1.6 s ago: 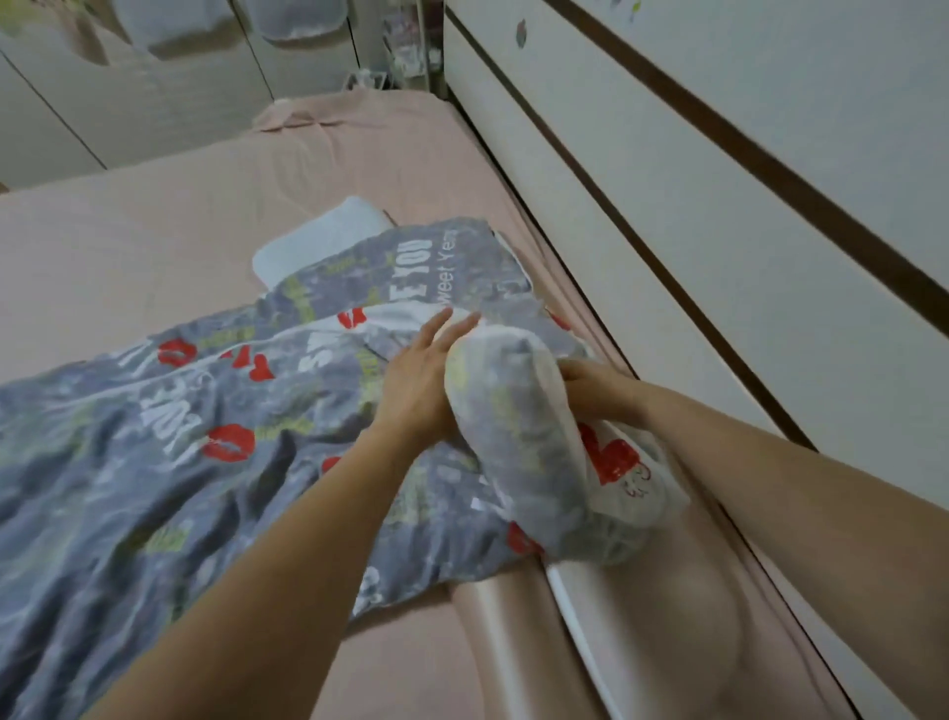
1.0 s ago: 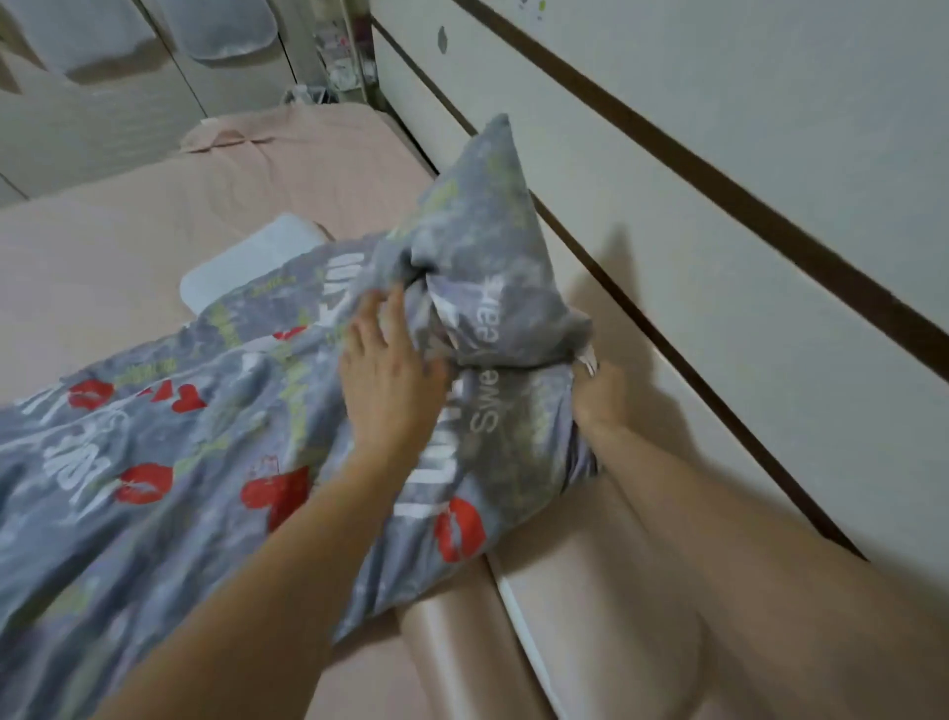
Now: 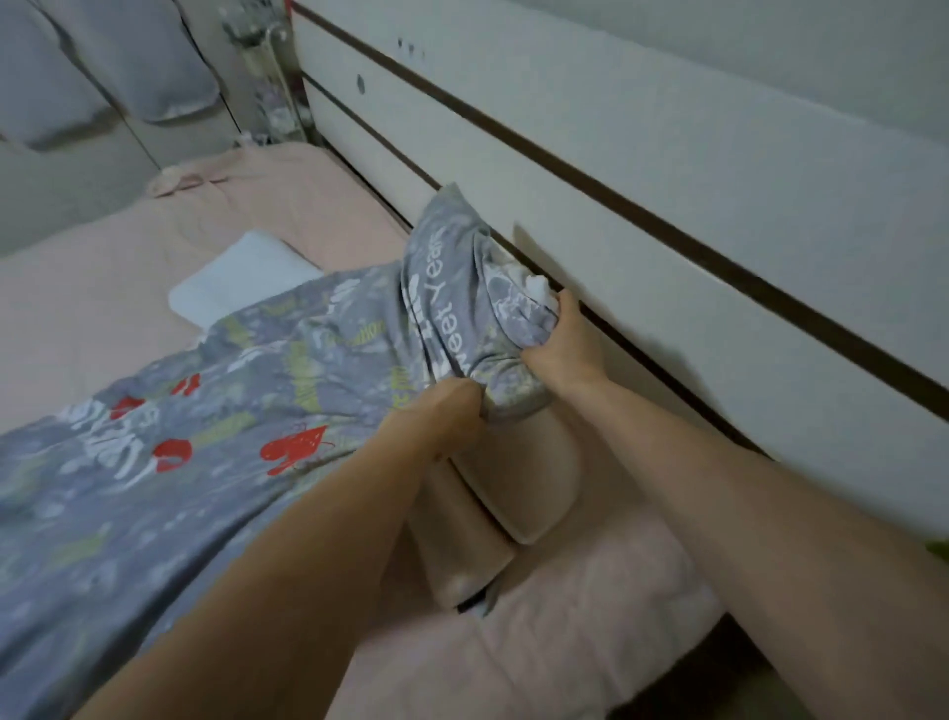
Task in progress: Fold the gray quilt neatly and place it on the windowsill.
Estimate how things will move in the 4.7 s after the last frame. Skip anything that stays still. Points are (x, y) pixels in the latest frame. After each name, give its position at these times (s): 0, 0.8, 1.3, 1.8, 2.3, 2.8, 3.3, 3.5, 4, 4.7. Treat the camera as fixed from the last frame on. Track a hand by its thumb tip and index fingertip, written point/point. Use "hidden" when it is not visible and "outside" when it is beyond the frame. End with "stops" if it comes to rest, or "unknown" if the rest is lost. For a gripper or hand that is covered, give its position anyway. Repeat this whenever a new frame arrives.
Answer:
gray patterned quilt: (208, 445) (415, 562) (415, 562) (444, 558) (423, 478) (419, 478) (415, 469) (406, 476) (333, 517) (393, 468)
left hand: (477, 414)/(473, 406) (463, 537)/(462, 488) (437, 434)/(440, 428) (473, 409)/(435, 384) (446, 273)/(411, 250) (447, 337)/(406, 308) (414, 313)/(396, 311) (454, 309)/(446, 319) (569, 548)/(548, 516) (400, 221)/(389, 215)
right hand: (522, 344)/(543, 311) (589, 533)/(602, 489) (538, 400)/(542, 381) (529, 370)/(537, 379) (476, 211)/(477, 218) (468, 314)/(471, 312) (450, 299)/(465, 292) (461, 308)/(472, 305) (616, 471)/(606, 459) (485, 205)/(463, 175)

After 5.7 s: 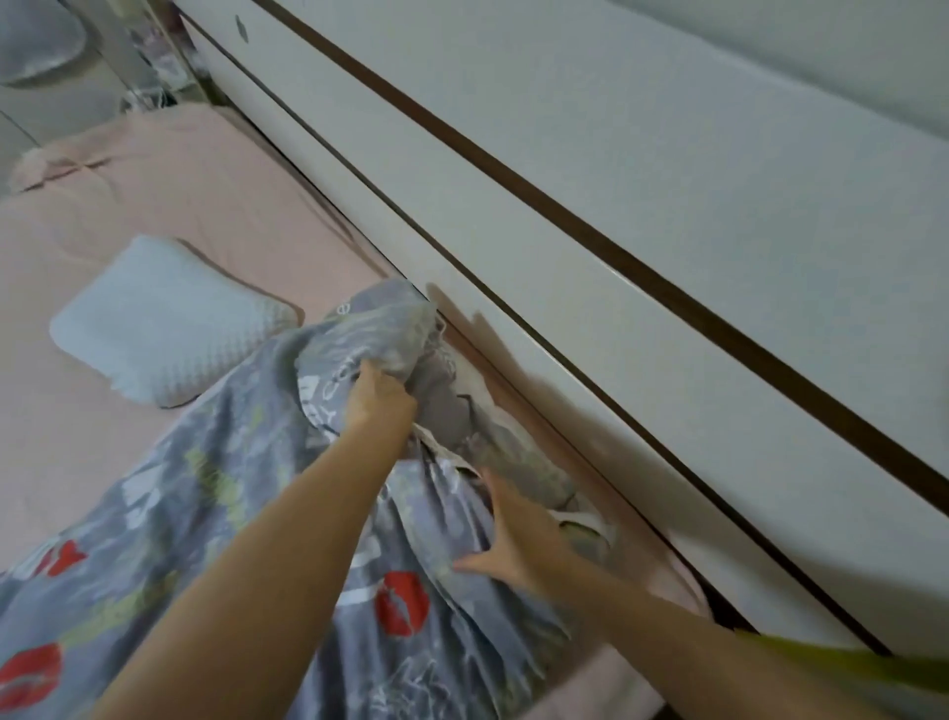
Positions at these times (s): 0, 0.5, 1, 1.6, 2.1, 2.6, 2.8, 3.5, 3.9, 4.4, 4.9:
gray patterned quilt: (252, 534) (290, 470) (395, 582) (395, 525) (370, 473) (231, 594) (192, 635) (109, 711) outside outside outside
left hand: (398, 416)/(408, 402) (422, 382)/(445, 336) (499, 418)/(500, 400) (463, 397)/(418, 338) (368, 315)/(360, 304) (172, 495)/(164, 475) (109, 586)/(110, 555) (4, 662)/outside outside outside outside
right hand: (447, 557)/(476, 474) (488, 473)/(516, 455) (594, 584)/(624, 580) (469, 405)/(526, 395) (437, 294)/(458, 276) (199, 468)/(199, 441) (134, 571)/(149, 510) (124, 564)/(118, 519) outside outside outside

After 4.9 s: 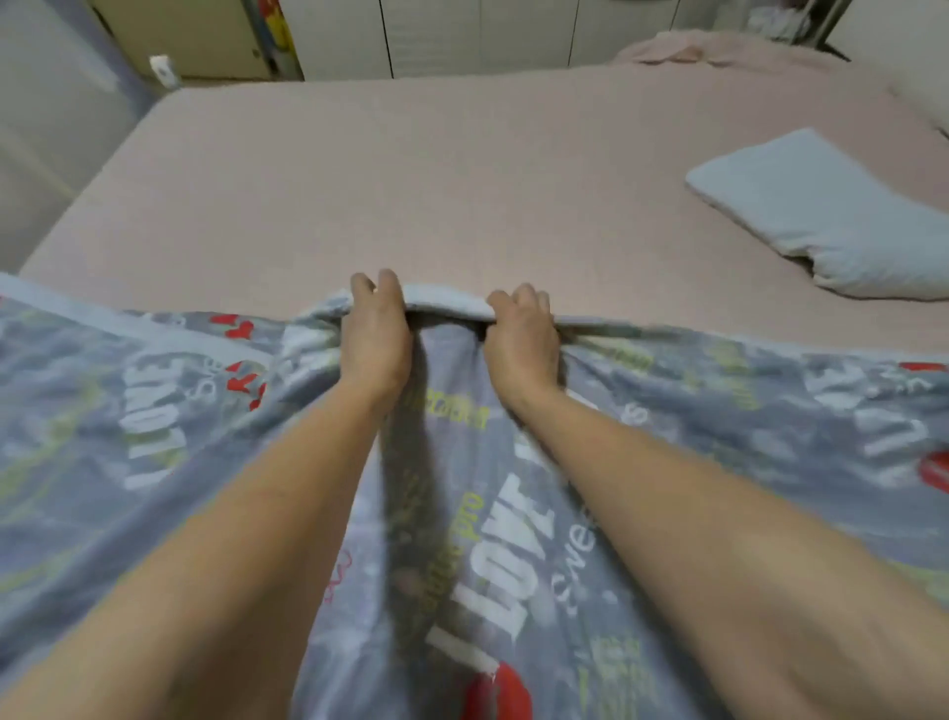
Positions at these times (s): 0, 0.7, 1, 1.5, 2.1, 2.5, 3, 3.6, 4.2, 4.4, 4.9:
gray patterned quilt: (489, 505) (365, 525) (180, 532) (90, 499) (17, 464) outside outside outside outside outside outside
left hand: (385, 302)/(390, 293) (266, 369)/(268, 342) outside/(40, 340) (71, 357)/(109, 317) outside outside outside outside outside outside outside
right hand: (501, 321)/(489, 300) (366, 367)/(374, 353) (158, 377)/(175, 346) (156, 383)/(208, 337) (56, 312)/(71, 282) outside outside outside outside outside outside

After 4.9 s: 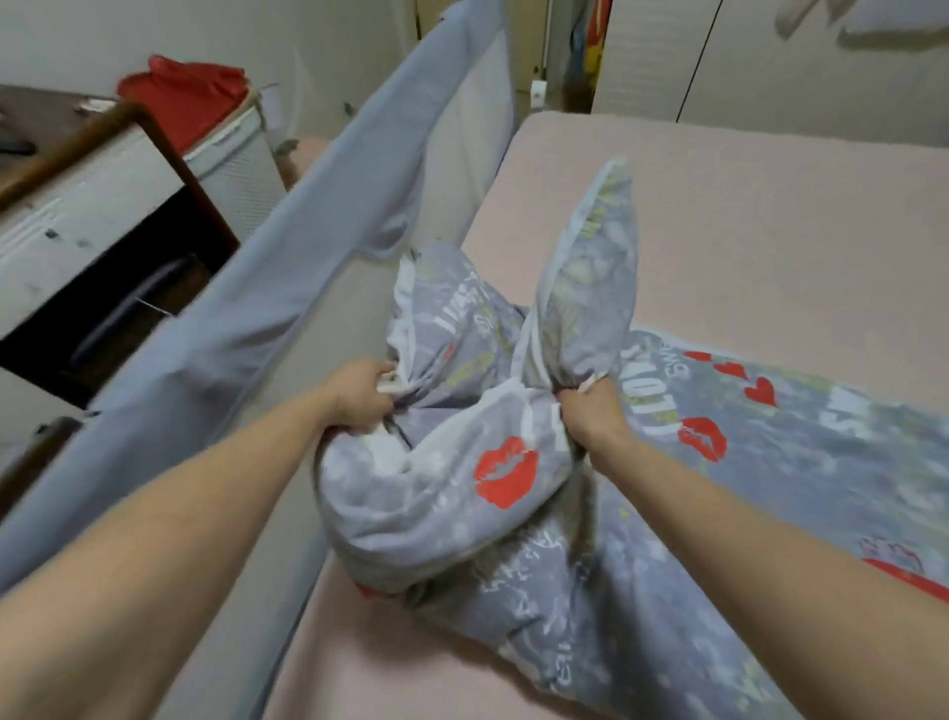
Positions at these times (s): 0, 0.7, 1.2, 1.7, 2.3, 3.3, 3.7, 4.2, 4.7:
gray patterned quilt: (667, 527) outside outside outside outside outside (525, 651) outside outside
left hand: (391, 404)/(398, 396) outside outside outside outside (321, 613)/(327, 605) (265, 670)/(251, 684) (257, 660)/(256, 674) outside
right hand: (564, 397)/(559, 384) outside/(234, 611) outside outside (320, 411)/(340, 363) (342, 588)/(368, 544) (343, 613)/(376, 563) (344, 574)/(390, 556) (403, 547)/(451, 517)

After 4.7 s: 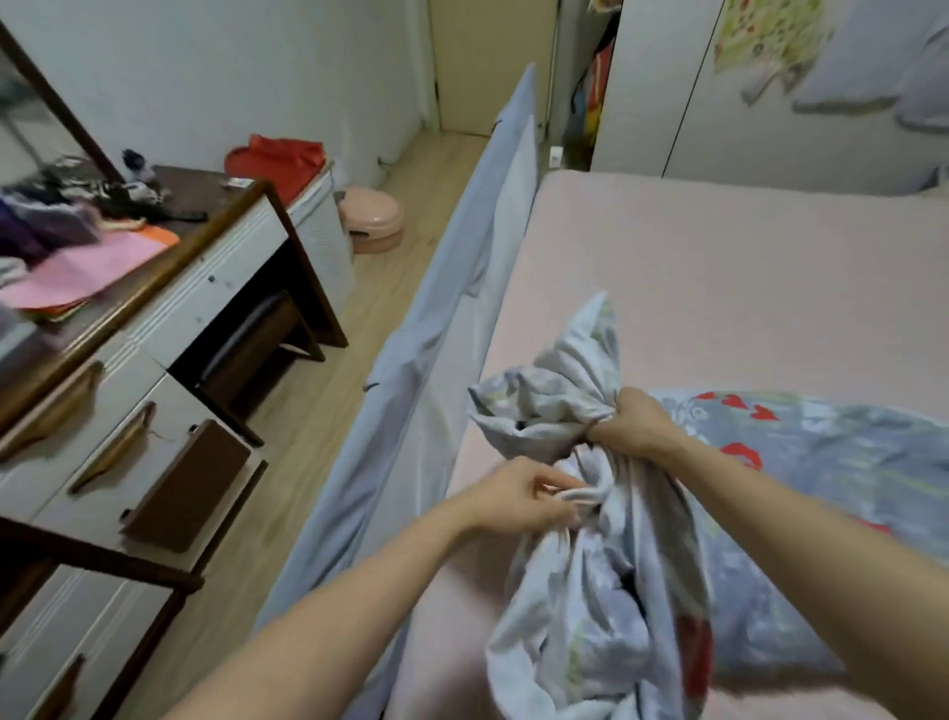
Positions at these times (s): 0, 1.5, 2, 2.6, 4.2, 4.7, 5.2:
gray patterned quilt: (727, 527) (775, 546) (642, 392) (671, 363) (421, 322) (527, 414) (799, 581)
left hand: (574, 501)/(583, 504) (678, 310)/(663, 311) (574, 216)/(586, 244) (585, 205)/(594, 241) (379, 215)/(388, 252) (485, 297)/(491, 320) (817, 408)/(808, 415)
right hand: (583, 428)/(601, 417) (498, 658)/(551, 645) (426, 450)/(486, 491) (443, 336)/(512, 416) (279, 400)/(311, 407) (397, 520)/(417, 533) (946, 676)/outside

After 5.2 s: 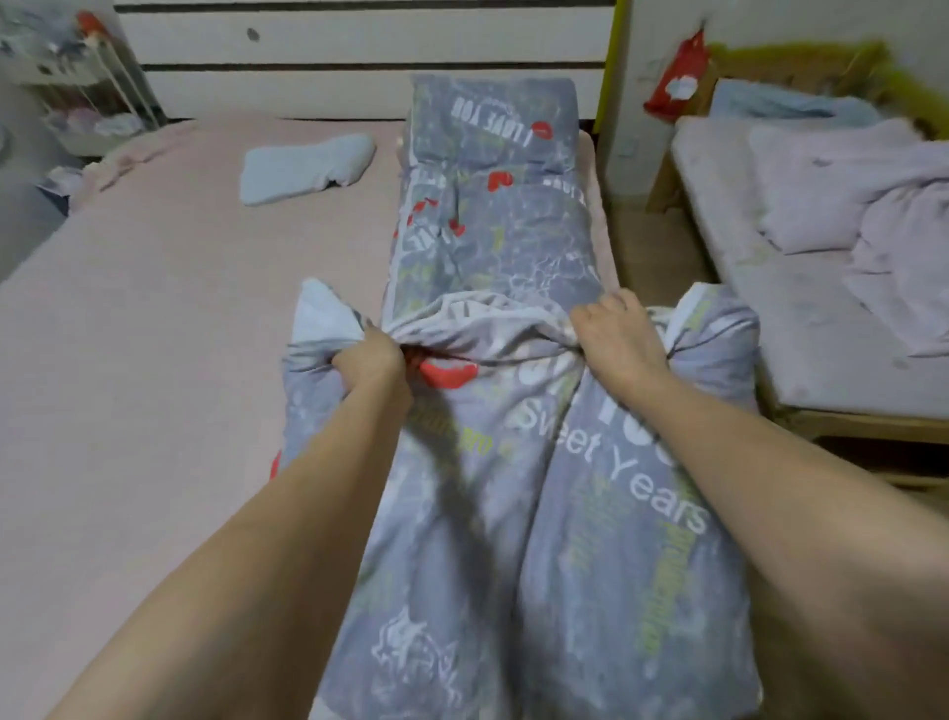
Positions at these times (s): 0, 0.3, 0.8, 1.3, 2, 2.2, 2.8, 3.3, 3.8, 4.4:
gray patterned quilt: (512, 386) (504, 393) (502, 379) (495, 360) stops
left hand: (367, 335)/(366, 344) (511, 421)/(490, 376) (502, 405)/(485, 370) (506, 441)/(483, 435) (813, 520)/(767, 488) outside/(909, 501) (822, 302)/(787, 302) (699, 130)/(679, 130) (597, 61)/(579, 56) (522, 67)/(500, 79)
right hand: (587, 317)/(584, 319) (530, 403)/(531, 365) (554, 376)/(565, 349) (566, 434)/(566, 412) outside outside outside (805, 118)/(790, 129) (650, 46)/(655, 52) (539, 65)/(533, 63)

